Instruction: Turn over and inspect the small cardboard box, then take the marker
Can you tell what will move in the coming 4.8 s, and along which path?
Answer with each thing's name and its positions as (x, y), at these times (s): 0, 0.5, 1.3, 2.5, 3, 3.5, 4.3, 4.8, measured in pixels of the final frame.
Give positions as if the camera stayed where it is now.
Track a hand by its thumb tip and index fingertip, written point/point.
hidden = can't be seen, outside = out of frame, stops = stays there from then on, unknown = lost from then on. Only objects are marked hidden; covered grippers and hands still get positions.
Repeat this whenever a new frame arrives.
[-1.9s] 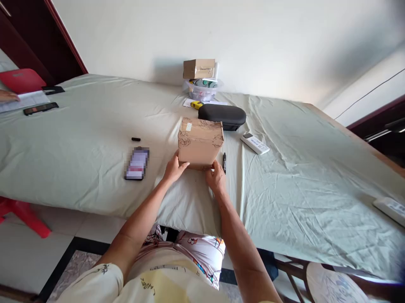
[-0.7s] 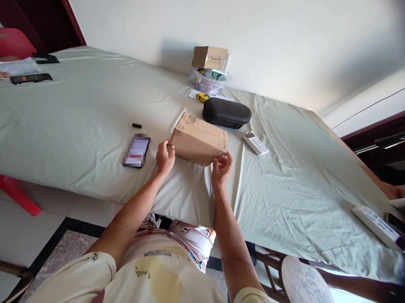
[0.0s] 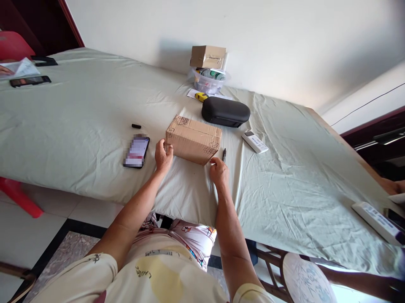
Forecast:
left hand: (169, 146)/(166, 140) (170, 146)/(168, 142) (185, 150)/(177, 134) (191, 156)/(190, 143) (182, 151)/(180, 139) (177, 154)/(178, 148) (183, 151)/(178, 145) (171, 141)/(178, 146)
right hand: (213, 165)/(208, 161) (223, 166)/(226, 161) (213, 159)/(213, 150) (216, 160)/(218, 150) (214, 157)/(212, 157) (214, 157)/(213, 155) (203, 164)/(204, 164) (212, 158)/(213, 160)

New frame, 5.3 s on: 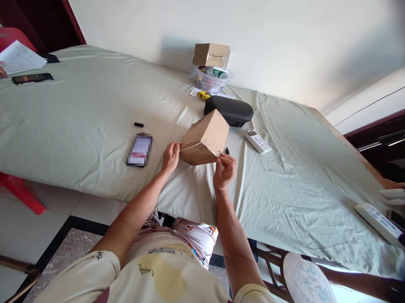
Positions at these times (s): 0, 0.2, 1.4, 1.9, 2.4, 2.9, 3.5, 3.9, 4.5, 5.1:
left hand: (178, 143)/(181, 146) (186, 148)/(186, 148) (182, 144)/(185, 142) (177, 142)/(180, 144) (194, 156)/(177, 133) (191, 149)/(192, 140) (186, 150)/(190, 143) (181, 146)/(184, 136) (181, 145)/(180, 137) (184, 152)/(174, 135)
right hand: (219, 159)/(219, 159) (221, 159)/(222, 158) (196, 163)/(203, 157) (191, 165)/(199, 161) (188, 169)/(186, 162) (186, 162)/(189, 147) (218, 155)/(229, 142) (218, 158)/(229, 145) (210, 161)/(219, 149) (213, 159)/(217, 156)

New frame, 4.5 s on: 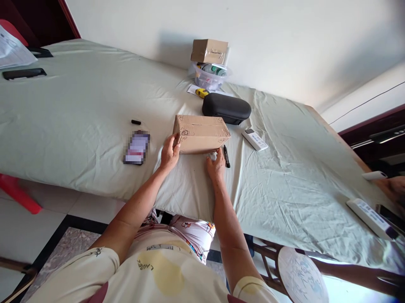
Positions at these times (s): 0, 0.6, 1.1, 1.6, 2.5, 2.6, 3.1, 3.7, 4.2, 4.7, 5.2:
left hand: (178, 143)/(177, 134) (182, 150)/(172, 132) (191, 151)/(172, 133) (184, 146)/(179, 135) (187, 152)/(194, 144) (185, 150)/(191, 144) (179, 145)/(179, 137) (194, 157)/(193, 145) (187, 150)/(190, 143) stops
right hand: (208, 158)/(217, 146) (210, 157)/(215, 154) (205, 154)/(225, 146) unknown

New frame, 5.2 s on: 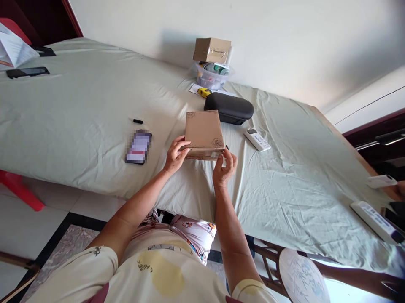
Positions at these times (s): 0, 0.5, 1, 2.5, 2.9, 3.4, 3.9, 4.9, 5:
small cardboard box with scribbled corners: (204, 135) (209, 136) (200, 134) (193, 129) (198, 131) stops
left hand: (188, 148)/(189, 143) (186, 148)/(187, 149) (191, 153)/(189, 137) (184, 146)/(180, 137) (185, 147)/(179, 137) (183, 144)/(176, 139) (186, 147)/(178, 144) (183, 146)/(178, 132) (190, 151)/(186, 136)
right hand: (221, 156)/(222, 148) (228, 157)/(227, 149) (209, 159)/(211, 147) (208, 157)/(206, 148) (214, 155)/(213, 150) (206, 155)/(213, 147) (205, 156)/(211, 149) (188, 165)/(185, 160) (191, 163)/(188, 157)

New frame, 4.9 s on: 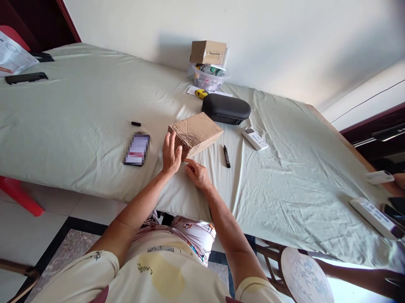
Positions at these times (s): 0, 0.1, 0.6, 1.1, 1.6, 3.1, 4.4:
small cardboard box with scribbled corners: (196, 134) (196, 134) (200, 136) stops
left hand: (181, 147)/(176, 133) (188, 151)/(184, 137) (187, 152)/(192, 147) (182, 149)/(186, 145) (178, 145)/(181, 142) (183, 151)/(172, 129) (181, 147)/(172, 133)
right hand: (186, 166)/(183, 161) (190, 164)/(187, 158) (190, 163)/(190, 150) (212, 155)/(219, 144) (215, 155)/(224, 144) (230, 156)/(224, 161) (224, 155)/(228, 150)

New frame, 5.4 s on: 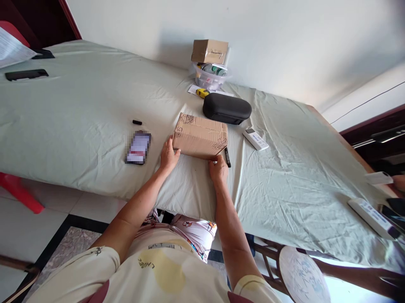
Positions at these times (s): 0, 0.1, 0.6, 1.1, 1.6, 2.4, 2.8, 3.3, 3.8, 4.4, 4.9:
left hand: (177, 150)/(172, 136) (178, 149)/(173, 137) (182, 155)/(175, 142) (188, 156)/(172, 137) (183, 153)/(174, 137) (178, 151)/(177, 145) (180, 146)/(169, 136) (179, 142)/(170, 137) stops
right hand: (210, 161)/(212, 160) (209, 161)/(213, 160) (207, 160)/(215, 159) (198, 159)/(214, 155) (206, 159)/(213, 156) (215, 160)/(218, 154) (217, 155)/(228, 144) (218, 152)/(221, 141) (218, 151)/(219, 142) (213, 150)/(220, 141) (222, 157)/(220, 155)

